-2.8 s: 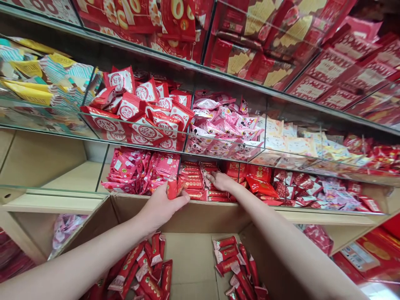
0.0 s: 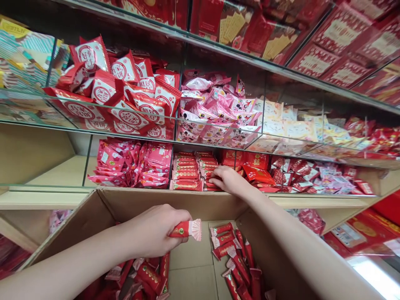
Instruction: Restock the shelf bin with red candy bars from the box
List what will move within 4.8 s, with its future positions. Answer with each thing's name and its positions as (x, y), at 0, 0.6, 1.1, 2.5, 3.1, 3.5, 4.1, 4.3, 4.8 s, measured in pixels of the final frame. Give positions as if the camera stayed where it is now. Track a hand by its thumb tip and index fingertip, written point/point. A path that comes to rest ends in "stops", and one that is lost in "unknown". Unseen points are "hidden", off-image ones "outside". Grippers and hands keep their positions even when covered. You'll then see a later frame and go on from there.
red candy bar: (182, 229) (182, 226) (180, 204) (180, 198) (186, 207) (193, 191) (191, 187) (192, 189) (191, 192)
left hand: (183, 237)/(181, 239) (180, 231)/(192, 232) (180, 206)/(196, 188) (176, 202)/(189, 178) (195, 216)/(196, 209) (190, 188)/(191, 190) (188, 191)/(188, 175) (187, 193)/(186, 179) (193, 204)/(183, 194)
right hand: (210, 179)/(213, 181) (213, 190)/(210, 183) (223, 185)/(217, 185) (211, 186)/(208, 185) (198, 206)/(198, 203) (208, 191)/(209, 192) (205, 197)/(205, 186) (204, 202)/(206, 188) (208, 192)/(208, 182)

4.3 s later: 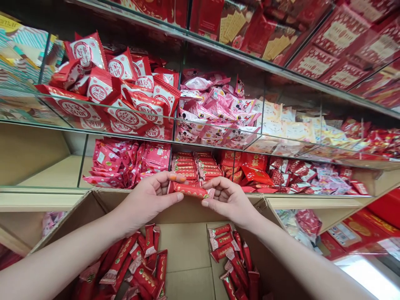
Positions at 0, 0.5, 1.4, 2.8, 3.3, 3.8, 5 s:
red candy bar: (191, 191) (191, 194) (210, 173) (211, 176) hidden hidden hidden
left hand: (186, 195)/(185, 181) (192, 206)/(182, 196) (193, 203)/(191, 211) (151, 295)/(162, 279) unknown
right hand: (203, 204)/(206, 190) (208, 194)/(208, 184) (210, 176)/(205, 170) (212, 181)/(207, 178) outside outside (209, 188)/(203, 193)

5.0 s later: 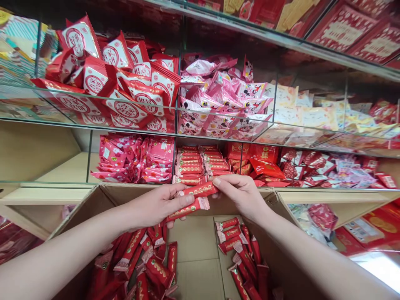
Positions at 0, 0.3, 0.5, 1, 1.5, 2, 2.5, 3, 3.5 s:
red candy bar: (199, 191) (197, 193) (200, 190) (204, 185) (220, 180) (221, 181) (221, 181) hidden hidden
red candy bar: (186, 209) (191, 203) (194, 200) (192, 201) (192, 212) (193, 216) (193, 208) (190, 207) (192, 196)
left hand: (197, 198)/(199, 201) (194, 199)/(198, 195) (197, 200)/(197, 191) (196, 199)/(193, 200) (203, 212)/(195, 217) (202, 216)/(197, 218) (200, 208)/(196, 212) (199, 194)/(201, 201) (196, 204)/(201, 190)
right hand: (215, 181)/(208, 187) (210, 194)/(205, 190) (209, 194)/(207, 185) (217, 187)/(209, 180) (232, 180)/(225, 177) (234, 182)/(226, 178) (236, 179)/(229, 178) (208, 194)/(209, 194) (208, 196)/(208, 186)

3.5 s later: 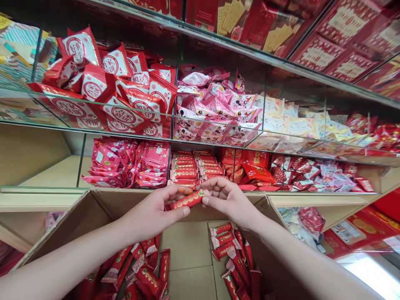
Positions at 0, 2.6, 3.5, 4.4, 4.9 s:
red candy bar: hidden hidden (184, 209) (192, 192) (193, 189)
red candy bar: hidden hidden (173, 218) (169, 208) (169, 205)
red candy bar: hidden hidden (162, 225) (157, 211) (157, 211)
right hand: (202, 200)/(202, 190) (185, 252)/(184, 259) (189, 232)/(193, 223) (208, 199)/(203, 198) (216, 189)/(217, 195)

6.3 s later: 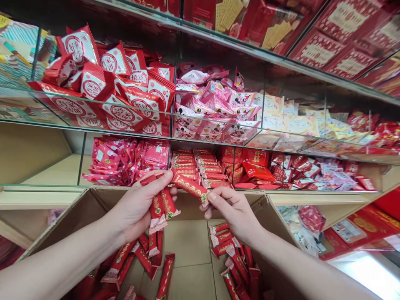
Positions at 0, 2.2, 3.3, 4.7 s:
red candy bar: (168, 202) hidden (195, 201) (196, 194)
red candy bar: (156, 206) (180, 232) (168, 202) (160, 189)
left hand: (174, 178)/(173, 178) (188, 240)/(198, 227) (192, 215)/(195, 199) (186, 188)/(179, 189)
right hand: (210, 195)/(205, 206) (190, 146)/(187, 144) (210, 192)/(208, 196) (207, 202)/(204, 189)

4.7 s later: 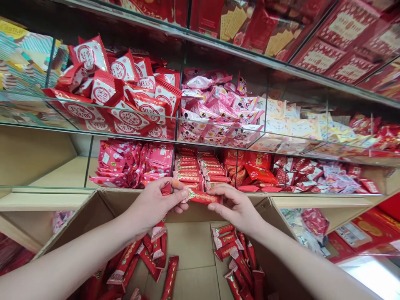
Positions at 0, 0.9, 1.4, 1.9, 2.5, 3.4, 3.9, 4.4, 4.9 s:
red candy bar: (166, 191) (170, 190) (171, 191) (170, 190) (175, 216) (190, 207) (196, 202) (198, 207) (198, 226)
left hand: (191, 191)/(184, 192) (189, 195)/(184, 196) (189, 195)/(185, 196) (189, 188)/(184, 195) (171, 175)/(182, 192) (190, 185)/(189, 195) (194, 206)/(197, 199) (203, 222)/(202, 206) (204, 223)/(200, 220)

